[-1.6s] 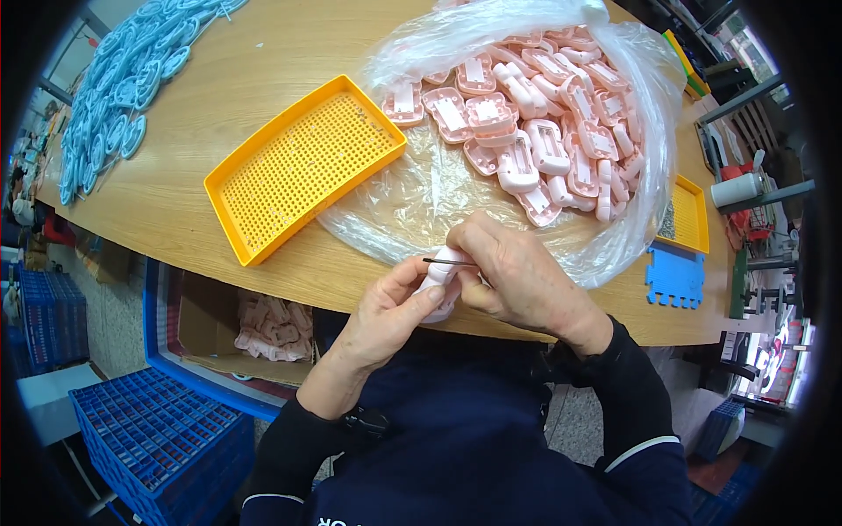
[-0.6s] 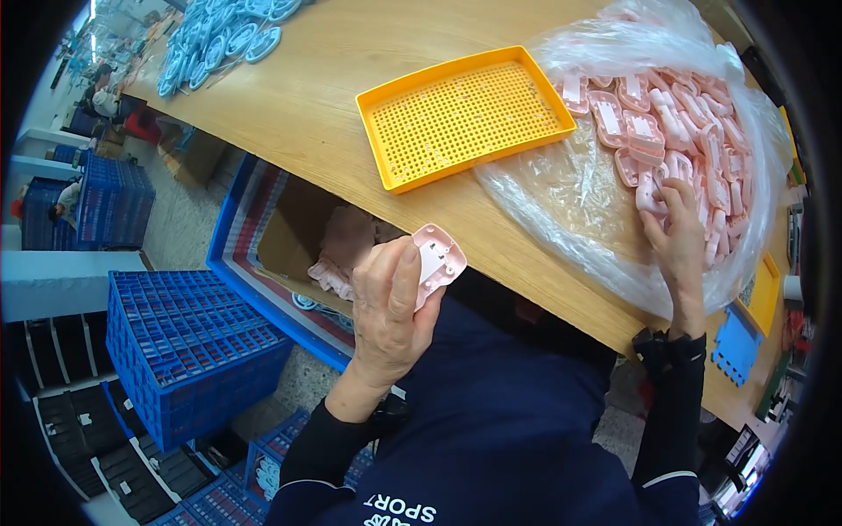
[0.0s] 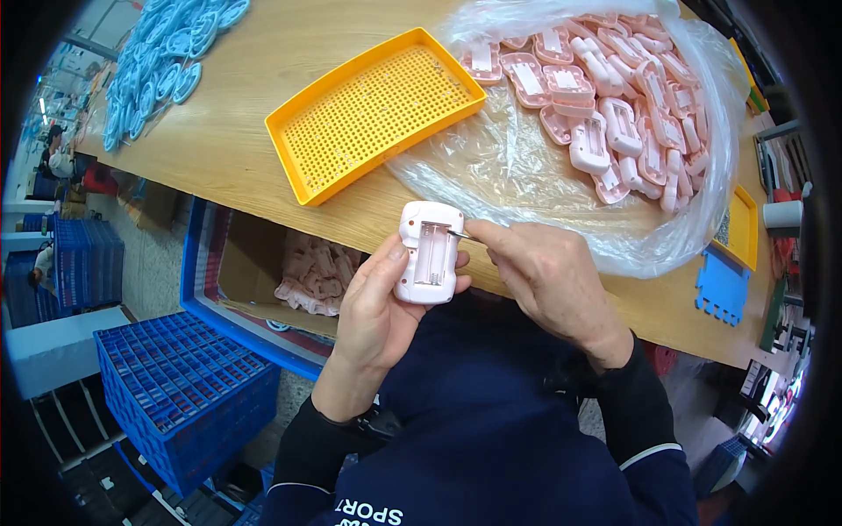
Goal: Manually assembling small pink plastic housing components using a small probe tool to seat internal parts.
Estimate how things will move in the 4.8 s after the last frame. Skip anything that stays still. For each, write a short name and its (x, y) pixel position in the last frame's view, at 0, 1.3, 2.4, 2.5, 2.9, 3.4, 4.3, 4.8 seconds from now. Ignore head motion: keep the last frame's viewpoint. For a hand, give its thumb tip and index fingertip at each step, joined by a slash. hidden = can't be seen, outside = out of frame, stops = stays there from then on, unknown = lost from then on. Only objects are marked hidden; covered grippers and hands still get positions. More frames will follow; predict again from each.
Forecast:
pink plastic housing: (429, 252) (450, 258) (540, 273) (542, 273) (541, 282) (544, 288) (528, 288) (487, 297)
thin metal probe with dark handle: (464, 237) (472, 234) (535, 194) (532, 193) (541, 196) (543, 199) (532, 209) (501, 214)
left hand: (401, 246)/(434, 221) (444, 256)/(461, 223) (498, 245)/(501, 184) (509, 246)/(518, 197) (518, 255)/(528, 221) (520, 257)/(526, 229) (530, 316)/(519, 219) (502, 366)/(483, 228)
right hand: (497, 258)/(477, 224) (496, 256)/(497, 236) (532, 236)/(513, 206) (532, 233)/(511, 208) (532, 244)/(508, 224) (530, 238)/(508, 227) (529, 231)/(503, 219) (480, 264)/(460, 230)

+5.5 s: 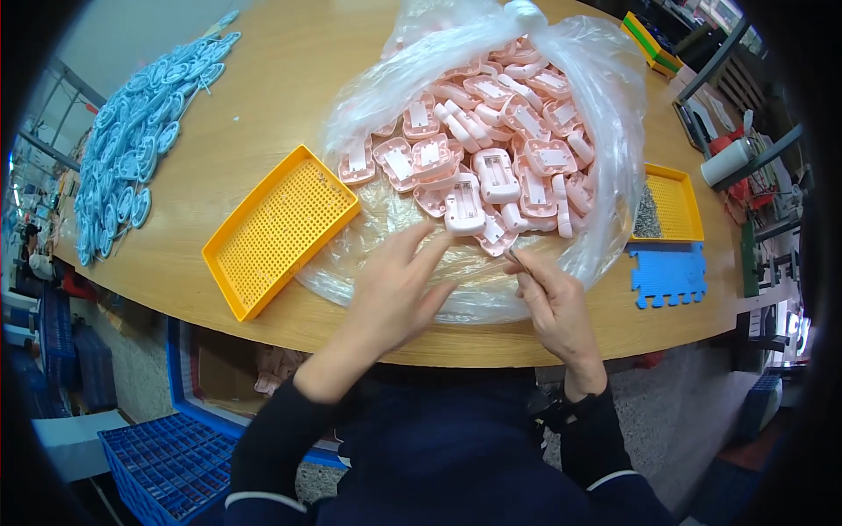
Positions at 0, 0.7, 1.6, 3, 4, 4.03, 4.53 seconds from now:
pink plastic housing: (463, 204) (403, 283) (422, 287) (442, 283) (425, 267) (421, 275) (404, 290)
thin metal probe with dark handle: (517, 260) (464, 261) (458, 271) (488, 261) (441, 274) (440, 274) (415, 281)
left hand: (448, 284)/(446, 240) (357, 274)/(386, 257) (395, 283)/(388, 265) (405, 274)/(414, 258) (387, 257)/(401, 237) (384, 257)/(402, 237) (364, 263)/(388, 232)
right hand: (521, 279)/(512, 257) (454, 286)/(444, 251) (427, 299)/(432, 267) (451, 287)/(449, 262) (432, 284)/(432, 253) (427, 292)/(424, 259) (436, 294)/(418, 264)

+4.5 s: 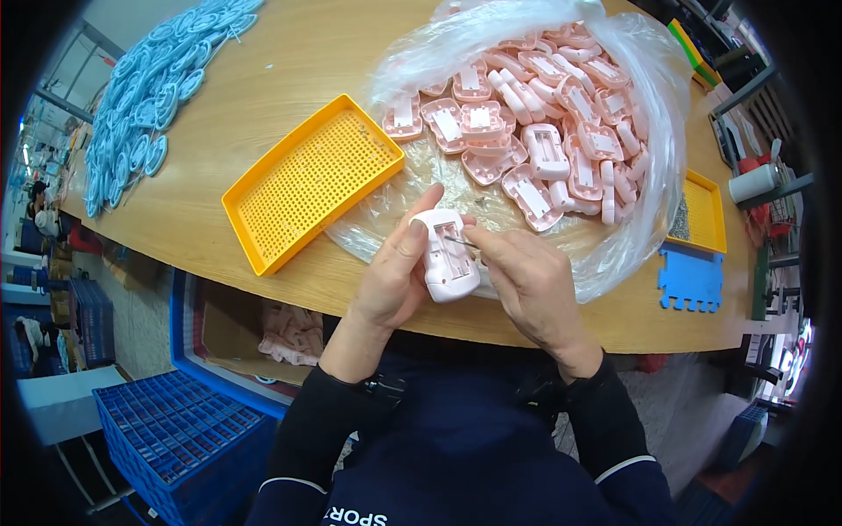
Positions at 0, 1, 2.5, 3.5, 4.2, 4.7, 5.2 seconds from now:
pink plastic housing: (446, 255) (437, 265) (441, 273) (457, 260) (454, 269) (443, 271) (438, 288)
thin metal probe with dark handle: (468, 245) (469, 247) (461, 237) (507, 233) (495, 236) (470, 231) (454, 246)
left hand: (414, 219)/(438, 192) (412, 218)/(448, 203) (405, 222)/(445, 209) (443, 208)/(479, 208) (434, 221)/(473, 214) (416, 223)/(450, 208) (421, 245)/(450, 226)
right hand: (487, 261)/(474, 227) (504, 262)/(467, 233) (459, 255)/(460, 238) (497, 245)/(499, 245) (492, 247)/(500, 239) (469, 248)/(472, 227) (456, 261)/(450, 240)

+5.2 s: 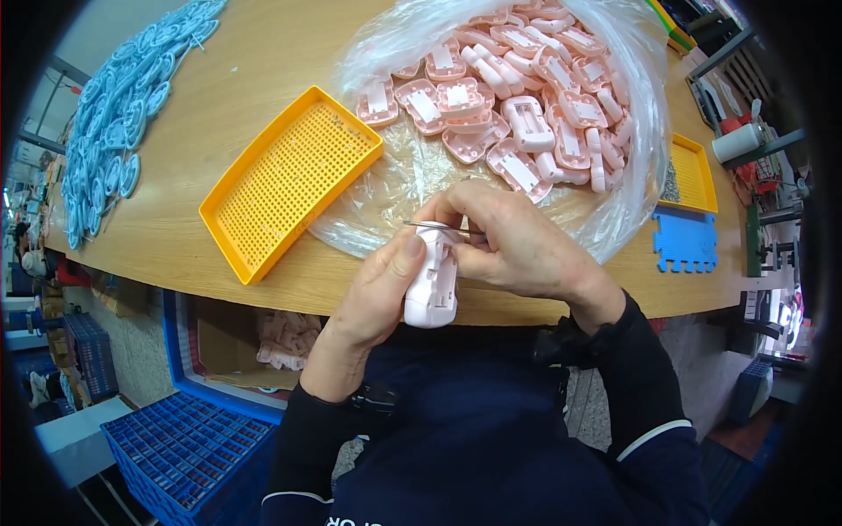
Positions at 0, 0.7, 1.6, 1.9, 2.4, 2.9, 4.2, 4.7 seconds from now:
pink plastic housing: (433, 275) (450, 279) (381, 272) (399, 264) (432, 272) (433, 282) stops
thin metal probe with dark handle: (446, 229) (463, 238) (476, 174) (482, 165) (443, 214) (426, 228) (423, 236) (428, 231)
left hand: (411, 231)/(438, 209) (436, 266)/(460, 256) (349, 260)/(392, 249) (370, 255)/(407, 239) (414, 263)/(442, 240) (413, 271)/(442, 245) (408, 264)/(442, 250) (415, 266)/(443, 245)
right hand: (449, 245)/(441, 223) (476, 257)/(473, 230) (481, 180)/(481, 171) (476, 179)/(479, 174) (459, 239)/(466, 231) (446, 248)/(458, 234) (440, 246)/(446, 234) (440, 247)/(451, 235)

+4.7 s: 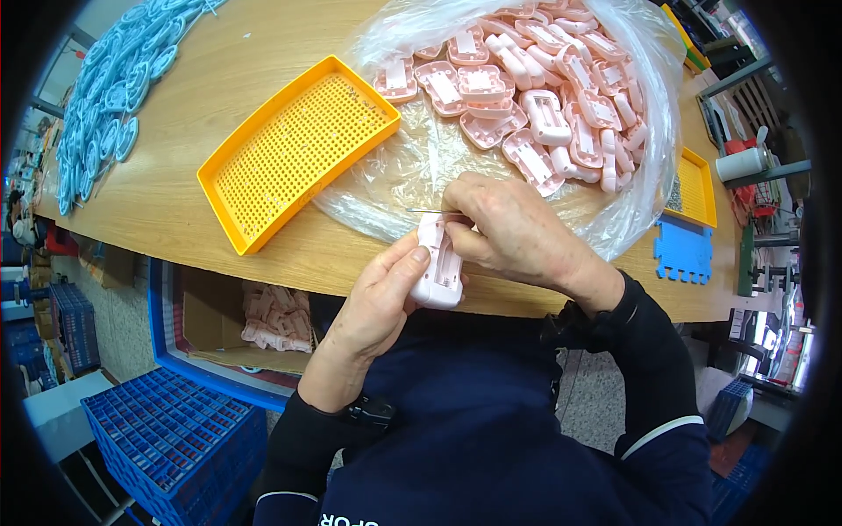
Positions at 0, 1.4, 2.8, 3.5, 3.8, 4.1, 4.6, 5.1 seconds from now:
pink plastic housing: (438, 262) (465, 244) (488, 284) (492, 249) (490, 247) (488, 244) (480, 245) (469, 246)
thin metal probe with dark handle: (441, 212) (484, 243) (508, 296) (525, 221) (519, 220) (504, 219) (491, 220) (487, 218)
left hand: (426, 246)/(453, 228) (444, 225)/(475, 213) (467, 273)/(494, 239) (475, 229)/(502, 218) (476, 228)/(501, 219) (475, 225)/(495, 216) (463, 225)/(492, 223) (451, 226)/(484, 223)
right hand: (452, 229)/(463, 218) (498, 256)/(485, 216) (511, 291)/(513, 263) (515, 228)/(520, 223) (511, 227)/(515, 218) (505, 226)/(515, 220) (501, 227)/(505, 212) (491, 226)/(498, 215)

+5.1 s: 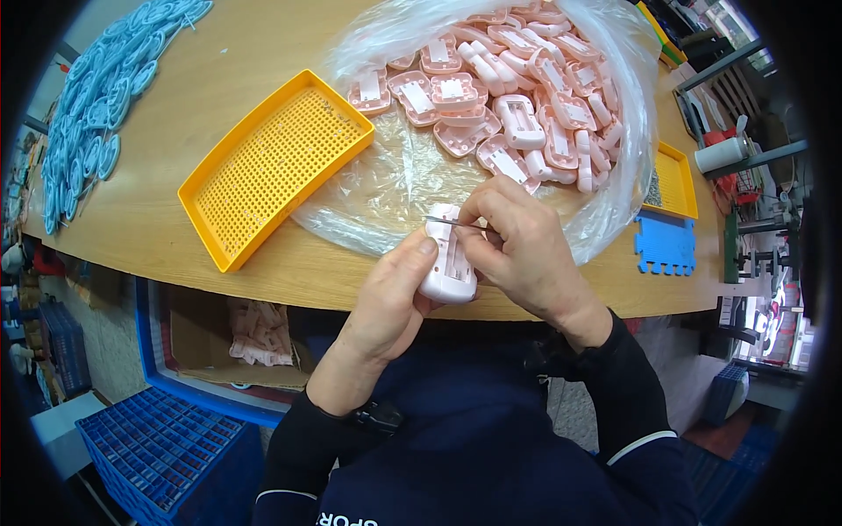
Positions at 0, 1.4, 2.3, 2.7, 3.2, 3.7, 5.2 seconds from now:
pink plastic housing: (447, 254) (439, 248) (437, 240) (423, 230) (425, 230) (434, 240) (438, 248)
thin metal probe with dark handle: (463, 225) (436, 240) (495, 200) (480, 210) (481, 203) (458, 197) (458, 217)
small metal battery contact: hidden hidden (458, 216) (447, 225) (446, 231) hidden hidden
left hand: (428, 235)/(461, 230) (420, 237)/(445, 220) (429, 233)/(446, 214) (441, 236)/(439, 234) (440, 237)/(442, 239) (428, 242)/(398, 178) (429, 242)/(429, 195)
right hand: (468, 233)/(474, 222) (452, 240)/(447, 225) (467, 226)/(464, 216) (458, 235)/(460, 226) (461, 234)/(458, 229) (461, 216)/(460, 205) (457, 224)/(467, 213)

